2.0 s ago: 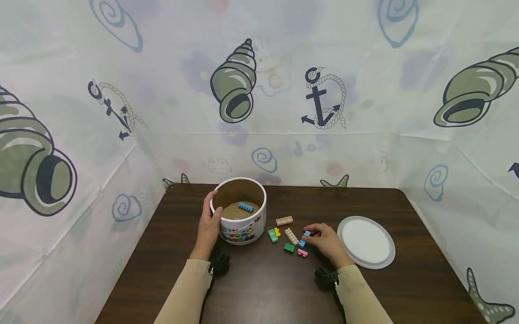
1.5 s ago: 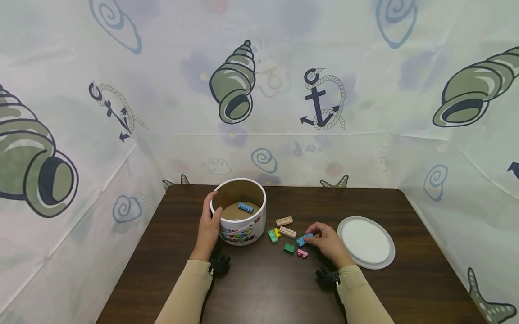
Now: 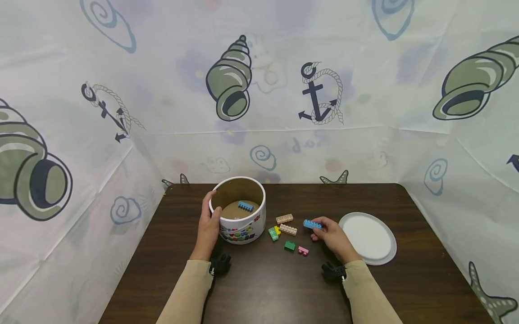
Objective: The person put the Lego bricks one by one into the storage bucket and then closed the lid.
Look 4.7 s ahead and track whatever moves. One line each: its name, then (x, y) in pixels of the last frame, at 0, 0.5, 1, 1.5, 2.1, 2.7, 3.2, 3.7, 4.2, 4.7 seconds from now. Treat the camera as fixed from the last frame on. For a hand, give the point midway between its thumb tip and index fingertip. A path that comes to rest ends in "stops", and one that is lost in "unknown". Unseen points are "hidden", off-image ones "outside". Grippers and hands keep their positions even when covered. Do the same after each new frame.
long blue Lego brick: (312, 225) (310, 215) (299, 195) (277, 184) (257, 190) (245, 186) (240, 185) (229, 212) stops
right hand: (305, 226) (304, 218) (293, 195) (271, 183) (255, 184) (244, 185) (239, 182) (243, 184) (248, 187) (259, 196)

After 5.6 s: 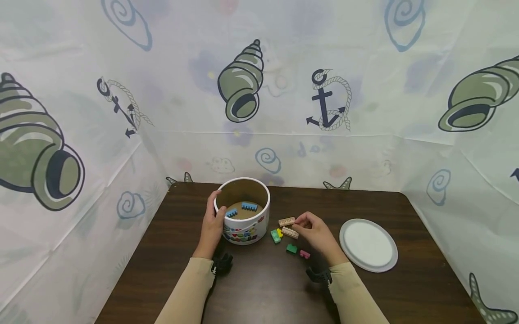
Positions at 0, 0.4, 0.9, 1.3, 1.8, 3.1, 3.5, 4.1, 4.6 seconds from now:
small pink Lego brick: (305, 255) (305, 255) (305, 252) (306, 248) (310, 239) (314, 217) (313, 198) (279, 183) (252, 179)
right hand: (287, 225) (291, 245) (295, 252) (294, 250) (302, 235) (304, 217) (304, 203) (270, 187) (244, 184)

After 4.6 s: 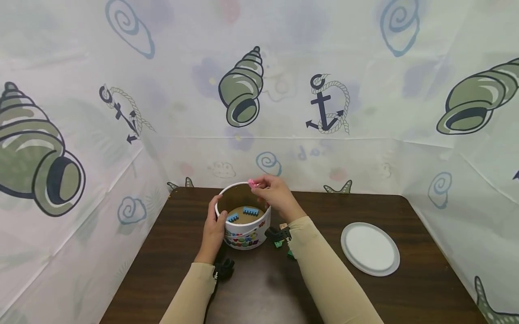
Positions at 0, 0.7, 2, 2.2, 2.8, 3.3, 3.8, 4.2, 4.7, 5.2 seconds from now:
small pink Lego brick: (253, 183) (243, 213) stops
long beige Lego brick: (283, 226) (283, 226) (283, 226) (283, 226) (283, 226) (287, 226) (288, 226) (293, 223) (300, 222) (305, 221)
right hand: (245, 187) (240, 194) (274, 204) (280, 208) (288, 222) (287, 221) (286, 225) (291, 223) (299, 223) (300, 218)

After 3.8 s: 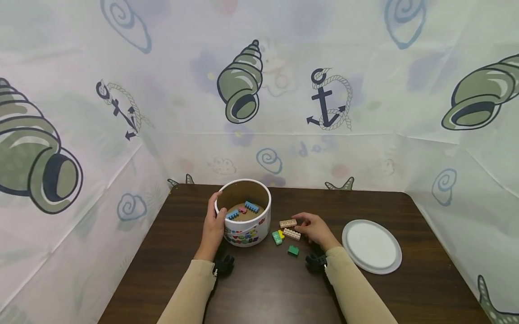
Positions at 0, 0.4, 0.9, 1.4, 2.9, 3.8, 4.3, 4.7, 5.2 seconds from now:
long beige Lego brick: (288, 223) (293, 221) (301, 220) (305, 219) (294, 193) (248, 184) (248, 184) (244, 192) hidden
right hand: (287, 222) (291, 221) (300, 220) (301, 216) (285, 191) (239, 183) (240, 183) (239, 188) (246, 190)

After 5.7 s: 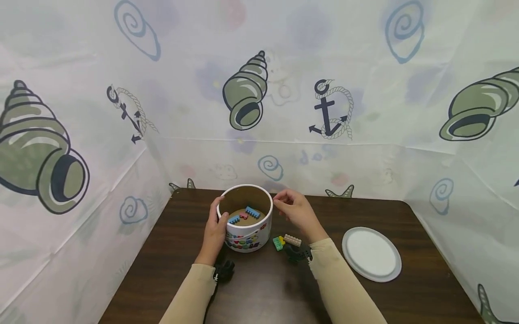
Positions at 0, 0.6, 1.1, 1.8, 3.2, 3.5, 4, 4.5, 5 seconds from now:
long beige Lego brick: (293, 240) (293, 240) (293, 240) (292, 239) (300, 227) (300, 225) (300, 209) (283, 190) (271, 182)
right hand: (267, 202) (289, 224) (289, 233) (286, 239) (294, 231) (294, 232) (294, 214) (277, 196) (263, 187)

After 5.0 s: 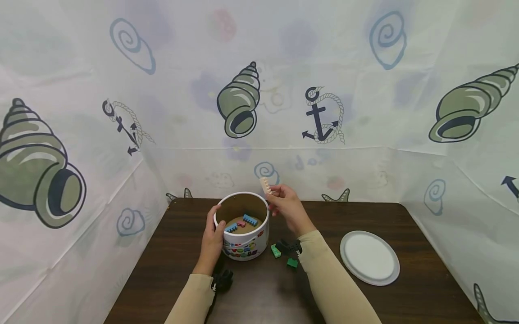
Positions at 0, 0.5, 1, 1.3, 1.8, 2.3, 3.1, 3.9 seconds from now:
long beige Lego brick: (266, 186) (245, 187) (239, 196) (236, 212) hidden hidden hidden hidden
right hand: (259, 192) (239, 194) (235, 201) (236, 201) (234, 203) (237, 206) (270, 228) (281, 254)

